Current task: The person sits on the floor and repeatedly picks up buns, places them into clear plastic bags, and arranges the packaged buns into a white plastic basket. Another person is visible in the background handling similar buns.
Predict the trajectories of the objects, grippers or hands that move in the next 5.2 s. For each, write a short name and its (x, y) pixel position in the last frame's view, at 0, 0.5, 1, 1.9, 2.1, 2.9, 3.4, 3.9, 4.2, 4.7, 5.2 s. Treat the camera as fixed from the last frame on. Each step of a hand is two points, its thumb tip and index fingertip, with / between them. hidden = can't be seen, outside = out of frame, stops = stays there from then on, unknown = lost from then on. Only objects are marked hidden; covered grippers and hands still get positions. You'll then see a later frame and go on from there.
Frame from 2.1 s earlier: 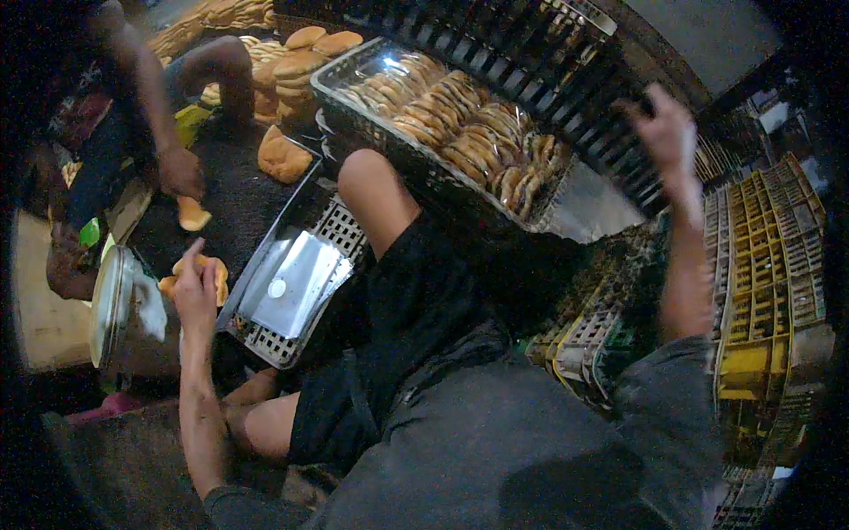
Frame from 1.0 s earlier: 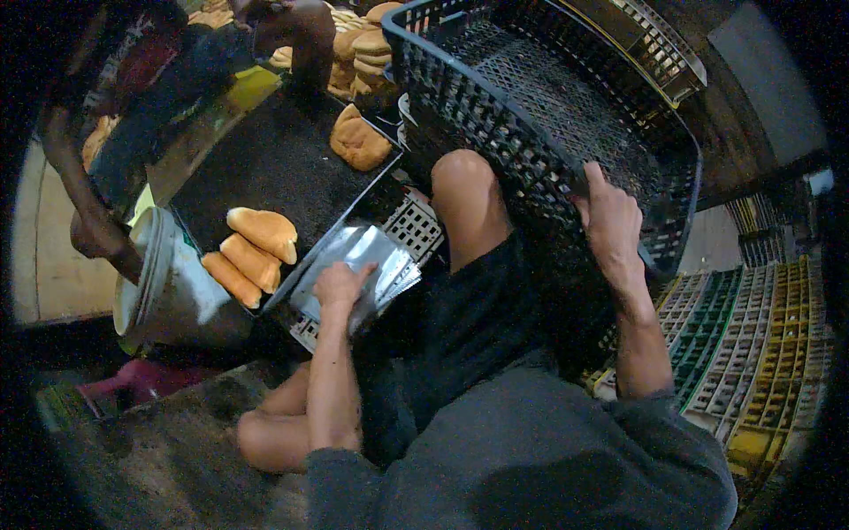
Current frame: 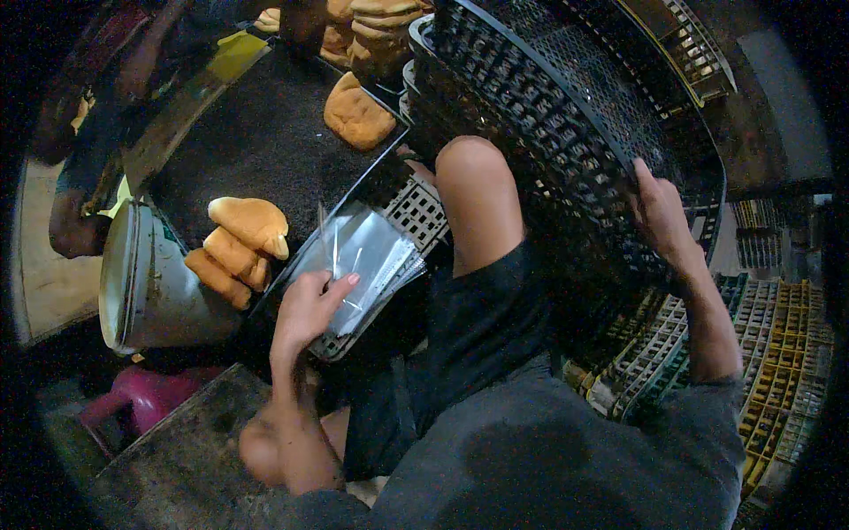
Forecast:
black plastic crate: (577, 126) (582, 94) stops
pale golden folded bun: (249, 224) (249, 224) (249, 224) (282, 179) (334, 163) (237, 222) (207, 255) (237, 242) (290, 138) hidden hidden
clear plastic bag: (338, 245) (311, 265) (243, 310) (158, 260) (180, 235) (201, 243) (203, 278) (230, 272) (284, 177) hidden hidden
clear plastic bag: hidden hidden (353, 281) (353, 281) (353, 281) (353, 281) (353, 281) (353, 281) (353, 281) (351, 273) (247, 208)
left hand: (354, 281)/(333, 301) (338, 298)/(316, 319) (229, 310)/(286, 297) (124, 339)/(138, 306) (130, 323)/(143, 294) (181, 318)/(158, 266) (194, 321)/(193, 263) (242, 301)/(248, 232) (202, 208)/(248, 158) (371, 267)/(348, 277) (302, 221)/(329, 236)
right hand: (626, 183)/(635, 173) (594, 144)/(605, 124) (285, 268)/(286, 261) (301, 153)/(308, 151) (385, 108)/(369, 116) (311, 197)/(285, 207) (286, 285)/(284, 274) (316, 245)/(296, 219) (369, 152)/(322, 108) (471, 15)/outside (307, 200)/(303, 193)

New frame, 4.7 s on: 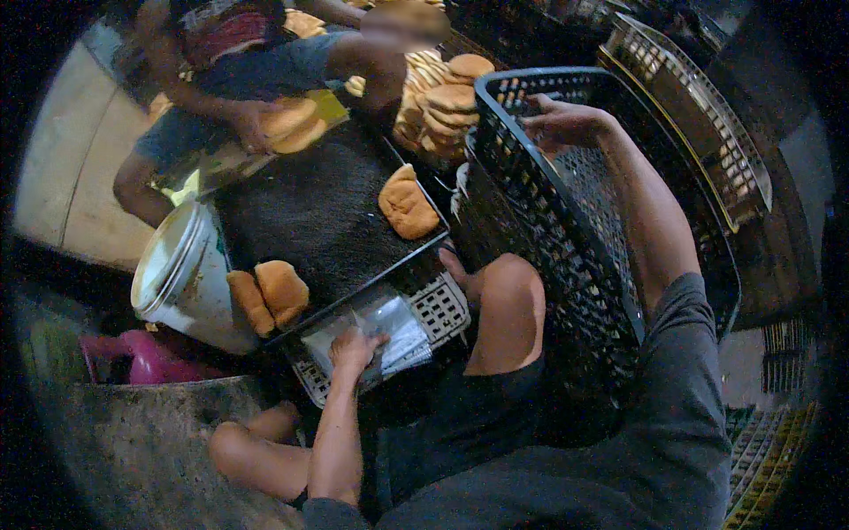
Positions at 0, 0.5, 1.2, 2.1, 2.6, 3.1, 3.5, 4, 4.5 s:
golden folded filled bun: (283, 291) (283, 291) (283, 291) (284, 280) (317, 231) (315, 248) (212, 269) (381, 111) (541, 144)
clear plastic bag: (369, 338) (292, 258) (209, 227) (211, 269) (217, 255) (274, 250) (224, 262) (386, 104) (541, 141)
left hand: (388, 339)/(366, 340) (333, 283)/(353, 302) (161, 263)/(182, 251) (160, 290)/(184, 270) (174, 295)/(192, 275) (198, 275)/(218, 251) (208, 294)/(224, 263) (310, 277)/(304, 283) (379, 338)/(366, 349)
right hand: (524, 131)/(524, 111) (339, 270)/(338, 263) (309, 307)/(307, 272) (301, 309)/(304, 265) (340, 232)/(356, 210) (364, 211)/(371, 189) (279, 286)/(274, 263) (427, 140)/(430, 90) (508, 104)/(520, 110)

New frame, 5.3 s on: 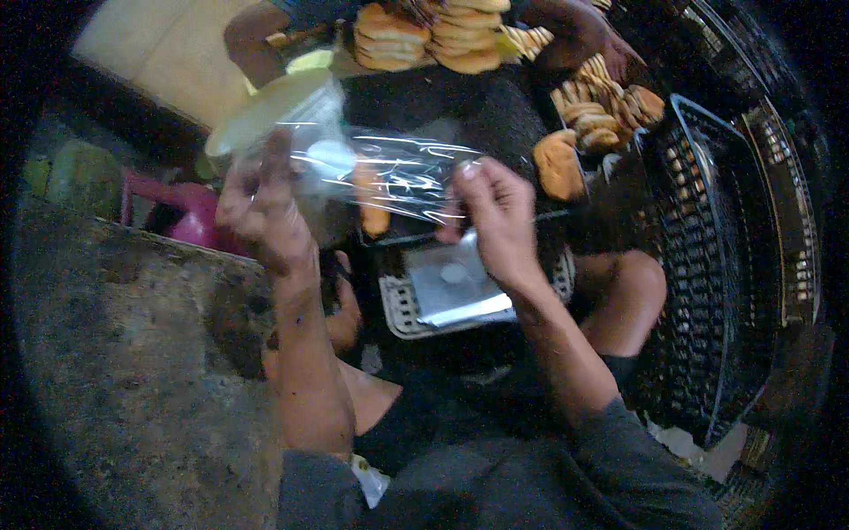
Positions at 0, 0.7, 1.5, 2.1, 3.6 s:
oblong folded filled bun: (371, 196) (573, 194) (449, 153) (695, 173) hidden
squarish golden bun: (558, 164) (558, 164) (558, 164) (558, 164) (542, 136)
clear plastic bag: (378, 170) (390, 157) (447, 148) (693, 169) hidden
clear plastic bag: (458, 281) (458, 281) (458, 281) (469, 287) (399, 163)
left hand: (281, 144)/(277, 155) (278, 157)/(293, 142) (407, 158)/(380, 149) (478, 300)/(451, 296) (296, 149)/(327, 147)
right hand: (464, 170)/(454, 192) (613, 167)/(591, 152) (477, 199)/(492, 139) (708, 152)/(708, 144) (565, 143)/(587, 123)

